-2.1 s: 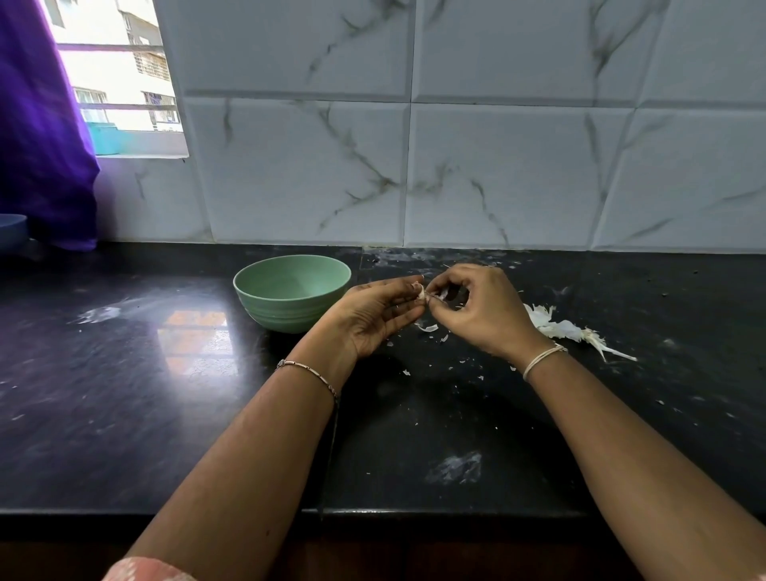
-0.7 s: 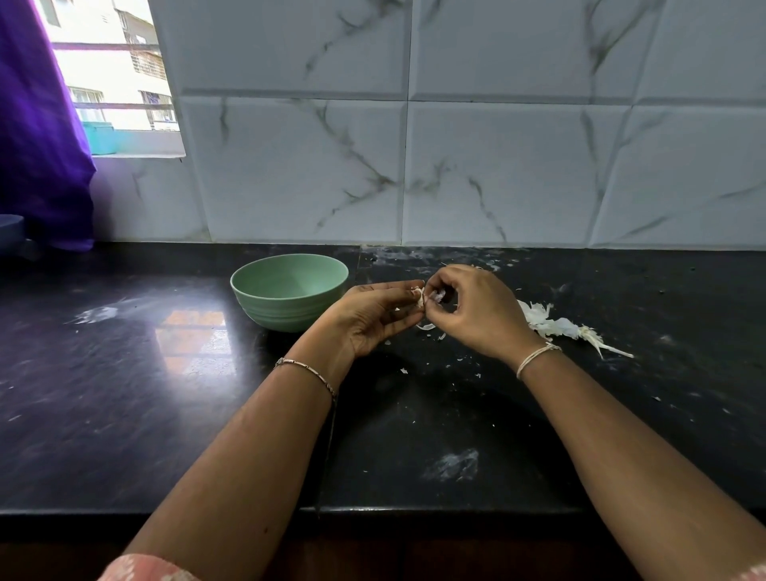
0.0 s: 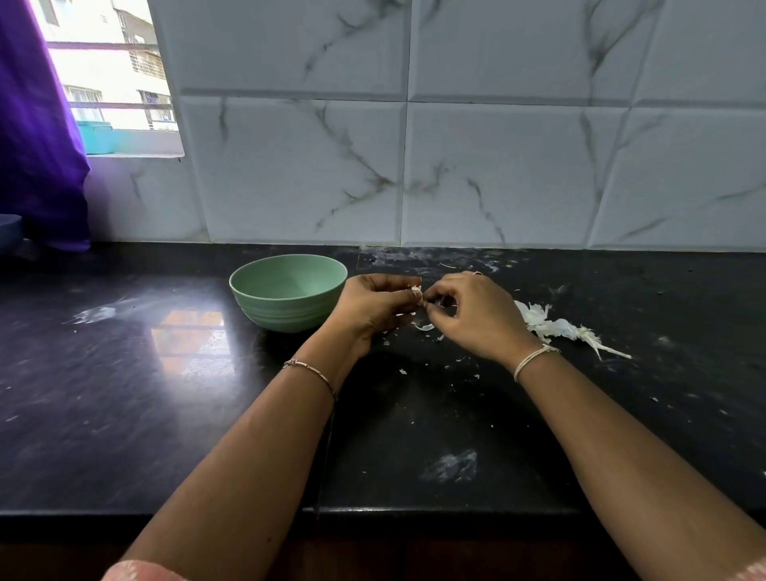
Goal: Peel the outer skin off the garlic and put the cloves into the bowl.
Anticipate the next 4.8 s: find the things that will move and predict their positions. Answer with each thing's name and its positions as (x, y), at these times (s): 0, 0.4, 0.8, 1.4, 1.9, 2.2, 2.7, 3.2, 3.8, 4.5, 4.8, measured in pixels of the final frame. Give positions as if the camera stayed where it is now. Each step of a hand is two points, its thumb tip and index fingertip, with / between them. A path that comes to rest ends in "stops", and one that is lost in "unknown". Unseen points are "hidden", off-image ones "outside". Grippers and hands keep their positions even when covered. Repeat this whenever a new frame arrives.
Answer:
small garlic clove: (418, 294) (417, 295) (418, 300) (419, 294) (419, 297) (420, 294) (419, 296) (423, 298) (428, 288) stops
left hand: (422, 297)/(421, 286) (418, 298)/(423, 288) (420, 300)/(426, 296) (415, 299)/(425, 284) (416, 298)/(424, 290) (418, 298)/(427, 291) (420, 308)/(429, 290) (422, 303)/(425, 302) (422, 291)/(425, 284) (424, 287)/(430, 278) (427, 287)/(431, 278)
right hand: (425, 301)/(421, 298) (422, 300)/(420, 296) (420, 300)/(422, 300) (430, 288)/(429, 284) (420, 299)/(421, 292) (423, 296)/(427, 292) (443, 279)/(439, 274) (427, 297)/(417, 284) (430, 295)/(437, 295) (433, 291)/(435, 289) (432, 284)/(429, 286)

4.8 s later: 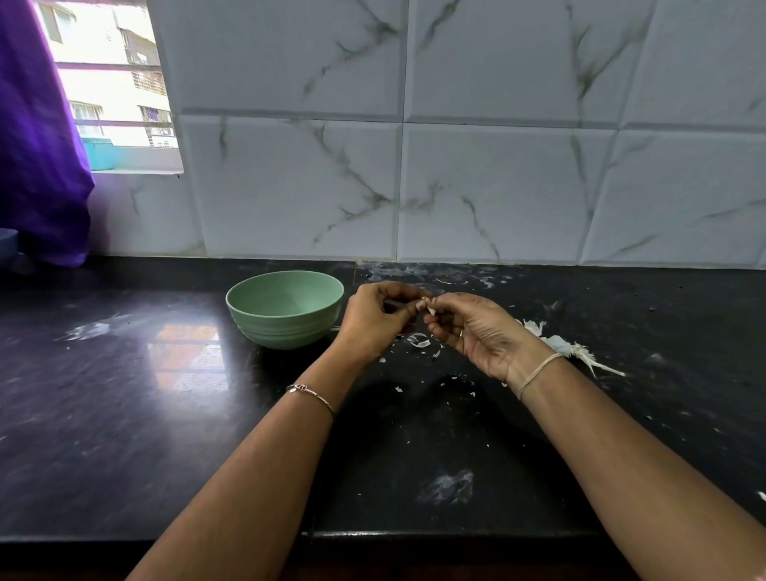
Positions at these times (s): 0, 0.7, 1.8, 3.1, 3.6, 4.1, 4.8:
small garlic clove: (429, 304) (428, 302) (431, 298) (421, 292) (426, 290) (424, 289) (428, 296)
right hand: (427, 301)/(424, 304) (431, 304)/(427, 304) (435, 306)/(434, 300) (423, 301)/(428, 290) stops

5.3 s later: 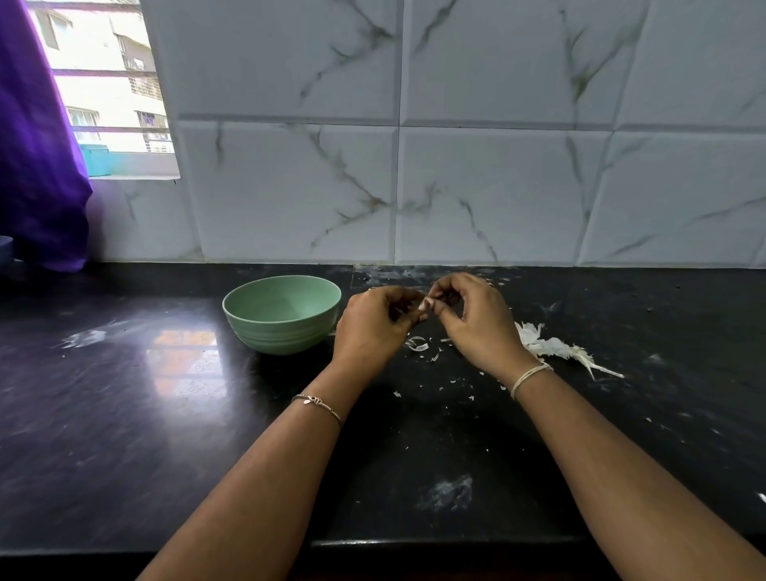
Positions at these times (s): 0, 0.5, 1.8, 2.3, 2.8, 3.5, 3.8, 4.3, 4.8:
right hand: (431, 302)/(429, 296) (430, 316)/(442, 311) (430, 305)/(429, 304) (427, 307)/(430, 305) (431, 306)/(433, 306) (429, 295)/(428, 298) (425, 304)/(426, 303) (427, 310)/(427, 307) (422, 300)/(423, 299)

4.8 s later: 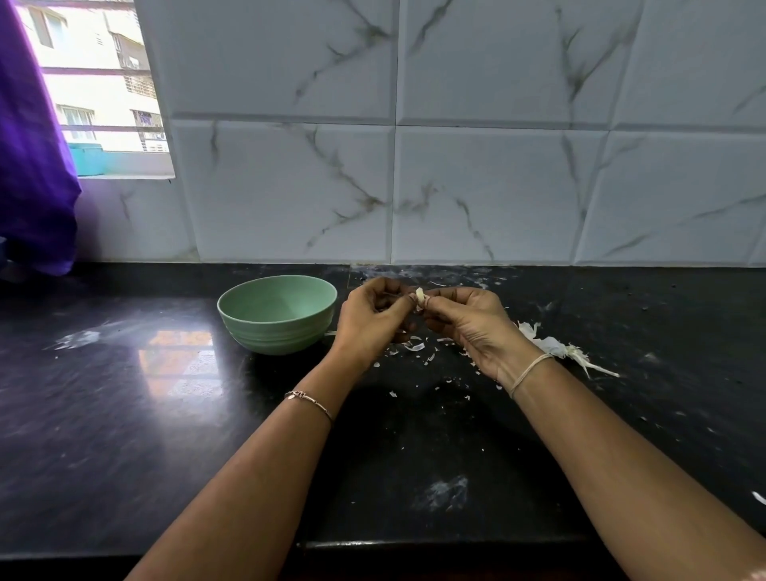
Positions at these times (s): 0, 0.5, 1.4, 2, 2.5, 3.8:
small garlic clove: (420, 295) (416, 298) (444, 273) (425, 289) (418, 300) (416, 303)
left hand: (414, 299)/(412, 298) (407, 301)/(410, 302) (406, 320)/(409, 316) (404, 299)/(413, 288) (414, 303)/(418, 294) (412, 304)/(404, 304)
right hand: (418, 300)/(419, 299) (413, 312)/(417, 303) (443, 280)/(433, 275) (430, 294)/(421, 290) (420, 303)/(422, 300) (423, 304)/(421, 300)

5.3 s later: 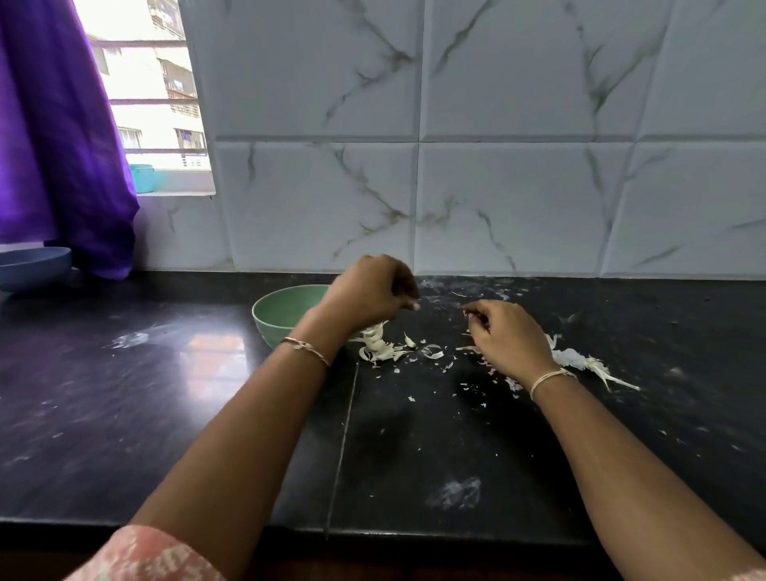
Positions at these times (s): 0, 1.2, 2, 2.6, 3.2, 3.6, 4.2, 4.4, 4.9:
left hand: (415, 306)/(418, 299) (392, 327)/(419, 321) (442, 320)/(434, 318) (421, 316)/(422, 312) (430, 336)/(439, 315) (441, 316)/(441, 314) (445, 311)/(445, 311) (447, 316)/(447, 304) (450, 315)/(444, 301)
right hand: (473, 314)/(462, 309) (435, 350)/(441, 348) (449, 319)/(443, 310) (446, 321)/(444, 318) (445, 334)/(442, 326) (447, 316)/(446, 314) (501, 320)/(491, 322) (479, 319)/(496, 336) (455, 312)/(452, 307)

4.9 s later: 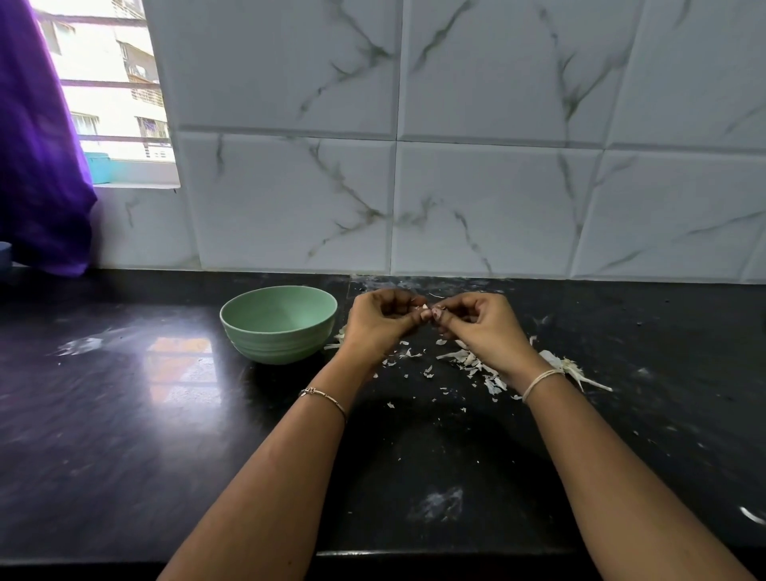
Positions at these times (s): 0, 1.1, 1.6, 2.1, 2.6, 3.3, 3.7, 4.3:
left hand: (430, 318)/(424, 304) (434, 318)/(440, 300) (433, 316)/(443, 300) (429, 312)/(435, 298) (435, 308)/(441, 298) (433, 309)/(440, 294) (427, 308)/(429, 309) (424, 304)/(420, 311)

